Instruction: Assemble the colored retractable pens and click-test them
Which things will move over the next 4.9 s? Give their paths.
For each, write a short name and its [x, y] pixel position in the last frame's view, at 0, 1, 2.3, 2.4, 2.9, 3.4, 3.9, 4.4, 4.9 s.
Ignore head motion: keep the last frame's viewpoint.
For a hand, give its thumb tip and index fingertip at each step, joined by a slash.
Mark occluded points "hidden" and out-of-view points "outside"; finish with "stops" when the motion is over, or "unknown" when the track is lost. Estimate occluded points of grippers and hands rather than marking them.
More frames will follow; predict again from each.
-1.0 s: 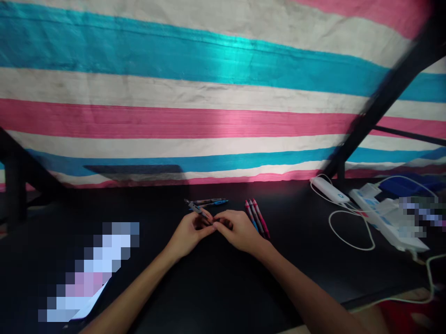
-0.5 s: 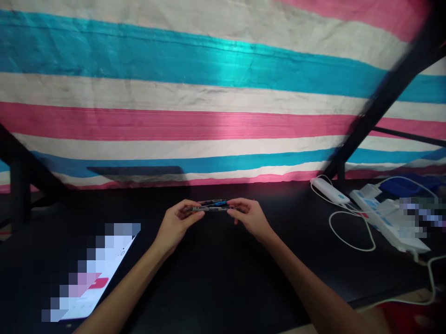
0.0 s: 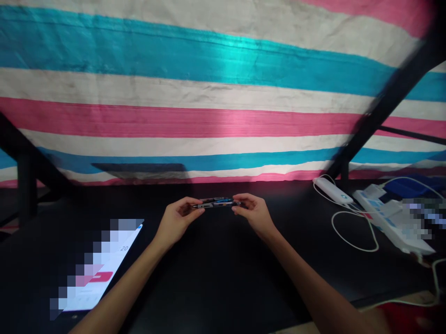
gray retractable pen: [217, 205] [218, 219] [221, 204] [219, 203] [220, 206] [220, 207] [223, 205] [223, 206] [223, 200]
left hand: [204, 210]/[202, 204] [208, 218]/[208, 219] [201, 205]/[199, 205] [201, 205]/[199, 206] [203, 207]/[201, 207] [203, 207]/[202, 206] [203, 207]/[202, 205] [202, 204]/[202, 212] [200, 202]/[200, 204]
right hand: [233, 209]/[233, 199] [227, 218]/[225, 228] [234, 207]/[232, 199] [235, 203]/[233, 199] [233, 207]/[233, 204] [232, 206]/[232, 201] [233, 210]/[232, 205] [235, 208]/[236, 209] [239, 203]/[240, 195]

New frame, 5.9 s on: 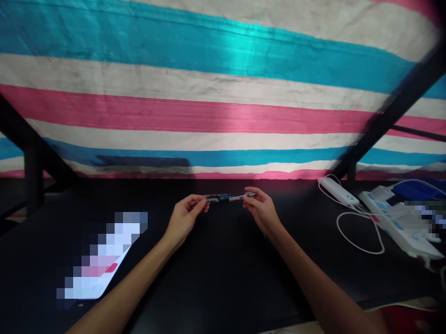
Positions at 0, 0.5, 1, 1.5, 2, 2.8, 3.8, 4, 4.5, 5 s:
gray retractable pen: [229, 199] [227, 205] [226, 205] [227, 203] [226, 201] [226, 205] [225, 208] [227, 209] [235, 204] [251, 198]
left hand: [207, 202]/[207, 201] [210, 207]/[208, 203] [208, 206]/[207, 202] [209, 206]/[208, 203] [208, 206]/[207, 202] [208, 206]/[207, 205] [208, 207]/[211, 210] [209, 208]/[212, 213] [221, 217]/[222, 214] [223, 223]/[226, 221]
right hand: [245, 199]/[246, 191] [240, 198]/[240, 212] [242, 197]/[240, 198] [237, 204]/[237, 203] [238, 202]/[238, 209] [240, 199]/[241, 209] [237, 203]/[239, 207] [239, 201]/[240, 206] [244, 195]/[239, 197] [265, 165]/[259, 183]

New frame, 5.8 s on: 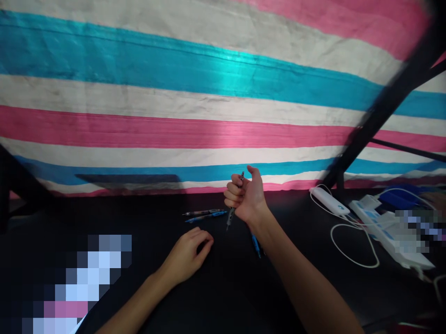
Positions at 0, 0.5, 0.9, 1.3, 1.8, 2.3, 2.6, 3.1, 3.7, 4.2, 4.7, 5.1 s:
gray retractable pen: [234, 203] [235, 206] [237, 204] [239, 199] [267, 228] [266, 231] [257, 212] stops
blue retractable pen: [208, 216] [208, 216] [208, 216] [209, 217] [205, 223] [210, 221] [220, 223] [207, 229] [216, 224] [216, 226] [216, 250] [211, 263]
left hand: [211, 241]/[215, 246] [211, 241]/[214, 245] [203, 233]/[209, 227] [198, 231]/[203, 222] [196, 229]/[199, 227] [199, 228]/[203, 225] [206, 232]/[211, 226] [218, 240]/[216, 236] [204, 229]/[202, 222] [198, 226]/[198, 219] [206, 241]/[212, 233] [208, 241]/[201, 252]
right hand: [244, 168]/[245, 185] [241, 173]/[246, 185] [244, 173]/[247, 184] [248, 169]/[244, 178] [258, 208]/[258, 208] [257, 210]/[259, 211] [252, 208]/[249, 208] [217, 239]/[214, 235] [230, 227]/[227, 220] [232, 226]/[230, 219] [230, 247]/[224, 258] [219, 265]/[213, 275]

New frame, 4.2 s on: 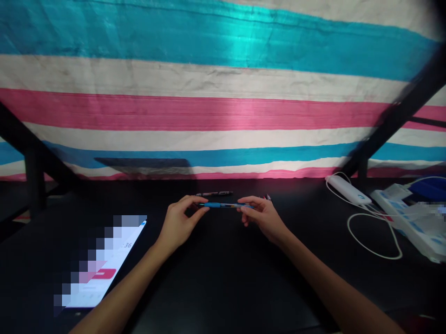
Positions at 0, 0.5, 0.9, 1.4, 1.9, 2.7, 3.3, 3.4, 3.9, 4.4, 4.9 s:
blue retractable pen: [225, 205] [229, 228] [222, 242] [218, 233] [229, 204] stops
left hand: [208, 208]/[207, 201] [215, 222]/[221, 216] [217, 223]/[211, 232] [213, 220]/[210, 227] [209, 208]/[208, 204] stops
right hand: [241, 210]/[238, 202] [239, 228]/[233, 239] [228, 244]/[223, 253] [223, 243]/[222, 241] [242, 208]/[239, 206] [242, 207]/[241, 205] [246, 199]/[243, 207] [244, 203]/[243, 205] [245, 203]/[244, 199] [245, 201]/[244, 204] [244, 207]/[244, 200]

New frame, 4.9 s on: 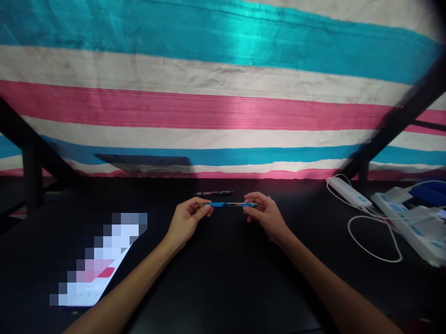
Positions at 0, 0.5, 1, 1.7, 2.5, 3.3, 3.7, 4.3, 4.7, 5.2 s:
left hand: [212, 207]/[212, 204] [210, 205]/[210, 202] [203, 200]/[203, 196] [211, 207]/[211, 203] [211, 207]/[211, 203] [211, 207]/[211, 203] [209, 206]/[210, 202] [208, 205]/[209, 204] [208, 207]/[208, 205] [211, 211]/[213, 211]
right hand: [245, 207]/[246, 200] [248, 205]/[251, 199] [256, 198]/[263, 185] [248, 206]/[257, 188] [247, 203]/[246, 211] [243, 213]/[244, 204] [243, 211]/[243, 205] [244, 210]/[243, 206] [244, 211]/[243, 214] [248, 208]/[257, 218]

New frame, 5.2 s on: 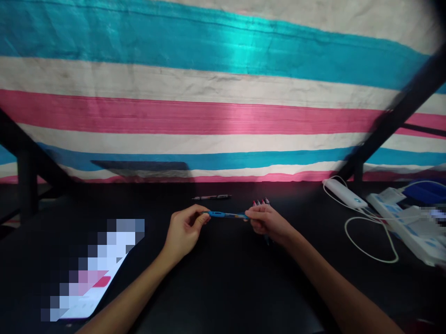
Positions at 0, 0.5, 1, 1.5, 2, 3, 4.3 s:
blue retractable pen: [229, 215] [258, 204] [254, 199] [256, 201] [255, 199] [282, 213] [276, 216]
black and pale pink retractable pen: [211, 198] [211, 198] [211, 198] [211, 198] [211, 198] [214, 197] [209, 214]
left hand: [209, 216]/[211, 215] [232, 245]/[236, 232] [222, 230]/[224, 234] [221, 230]/[222, 234] [221, 228]/[221, 232] [207, 215]/[209, 202] [229, 232]/[222, 224]
right hand: [246, 212]/[255, 222] [267, 182]/[262, 188] [262, 168]/[264, 183] [261, 169]/[265, 183] [262, 167]/[264, 183] [277, 204]/[279, 207] [226, 230]/[223, 229]

